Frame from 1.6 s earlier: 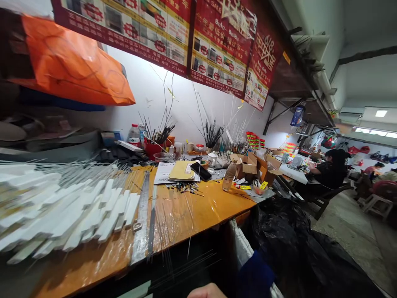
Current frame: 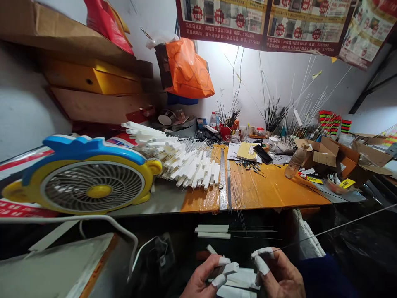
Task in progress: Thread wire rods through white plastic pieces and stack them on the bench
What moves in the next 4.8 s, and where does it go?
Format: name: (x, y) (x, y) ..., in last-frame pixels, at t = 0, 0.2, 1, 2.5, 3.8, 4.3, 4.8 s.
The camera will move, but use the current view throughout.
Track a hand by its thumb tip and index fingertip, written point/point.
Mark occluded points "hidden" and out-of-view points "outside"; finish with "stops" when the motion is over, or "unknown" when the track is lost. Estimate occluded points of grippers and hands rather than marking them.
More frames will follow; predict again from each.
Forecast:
thin wire rod: hidden (304, 225) (278, 234) hidden hidden hidden hidden
thin wire rod: hidden hidden hidden hidden hidden (294, 226) (281, 234)
white plastic stick: (228, 269) (230, 273) (238, 268) hidden hidden hidden hidden
left hand: (223, 275)/(229, 267) (225, 282)/(233, 276) (229, 281)/(235, 279) (242, 297)/(246, 279) (226, 274)/(229, 278) (230, 280)/(230, 285) (232, 278)/(231, 281)

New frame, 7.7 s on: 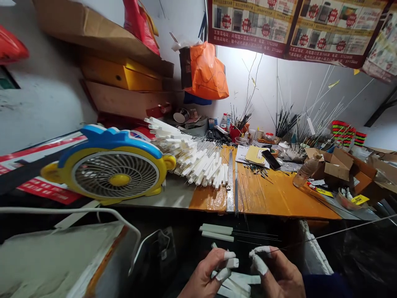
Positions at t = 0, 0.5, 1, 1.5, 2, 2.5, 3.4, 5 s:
thin wire rod: hidden hidden (297, 222) (258, 227) hidden hidden hidden hidden
thin wire rod: hidden hidden hidden hidden (242, 200) (263, 237) (319, 232) (272, 257)
white plastic stick: (231, 264) (232, 267) (235, 273) (232, 254) hidden hidden hidden hidden
white plastic stick: (215, 247) (215, 247) (215, 247) (215, 247) (215, 247) (224, 268) (229, 266) (224, 263)
left hand: (229, 268)/(236, 260) (231, 273)/(237, 271) (234, 278)/(238, 279) (233, 260)/(237, 264) (211, 161)/(218, 153) (221, 267)/(224, 267) (227, 274)/(234, 273) (215, 271)/(222, 273)

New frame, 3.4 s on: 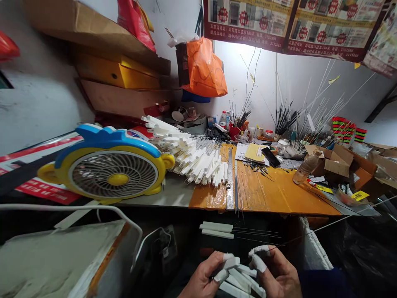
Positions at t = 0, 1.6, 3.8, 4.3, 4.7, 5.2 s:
thin wire rod: (319, 228) (272, 254) (256, 250) stops
white plastic stick: (230, 263) (224, 261) (210, 239) stops
white plastic stick: hidden hidden (245, 266) (238, 268) (239, 270) (241, 275)
left hand: (228, 271)/(234, 269) (216, 268)/(223, 270) (250, 266)/(254, 266) (236, 271)/(243, 266) (237, 275)/(245, 272) (235, 275)/(237, 281)
right hand: (252, 255)/(250, 257) (259, 267)/(269, 280) unknown

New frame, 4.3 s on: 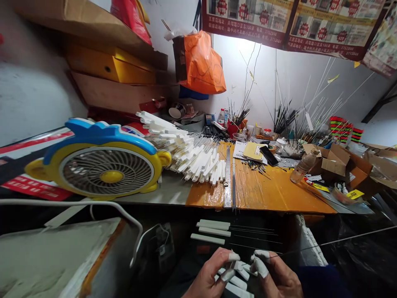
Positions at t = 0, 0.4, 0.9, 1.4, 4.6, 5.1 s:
thin wire rod: hidden hidden (297, 231) (269, 247) (250, 247) hidden
white plastic stick: (234, 266) (235, 268) (238, 273) (230, 255) (208, 239) (208, 239)
white plastic stick: hidden hidden hidden hidden (243, 258) (235, 267)
left hand: (232, 269)/(240, 264) (234, 272)/(241, 269) (231, 273)/(233, 278) (222, 254)/(228, 259) (244, 262)/(246, 263) (233, 271)/(240, 269)

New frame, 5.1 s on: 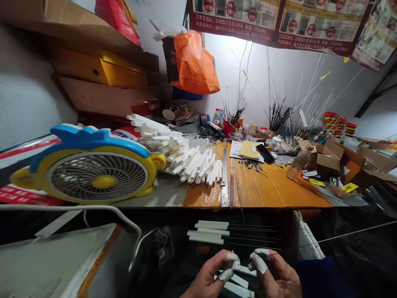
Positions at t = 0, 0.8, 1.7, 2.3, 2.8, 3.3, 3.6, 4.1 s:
thin wire rod: hidden (281, 236) (260, 229) (247, 238) (251, 245) stops
thin wire rod: hidden hidden hidden (242, 212) (271, 219) (309, 227) (335, 241) (335, 250)
white plastic stick: (233, 266) (233, 268) (223, 240) (214, 237) (206, 240) stops
white plastic stick: hidden hidden (239, 268) (239, 268) (243, 274) (247, 280) (246, 259) (237, 264)
left hand: (231, 269)/(238, 267) (236, 271)/(237, 273) (219, 244)/(226, 244) (219, 232)/(223, 235) (242, 256)/(246, 251) (237, 285)/(244, 279) (243, 267)/(245, 263) (236, 268)/(240, 266)

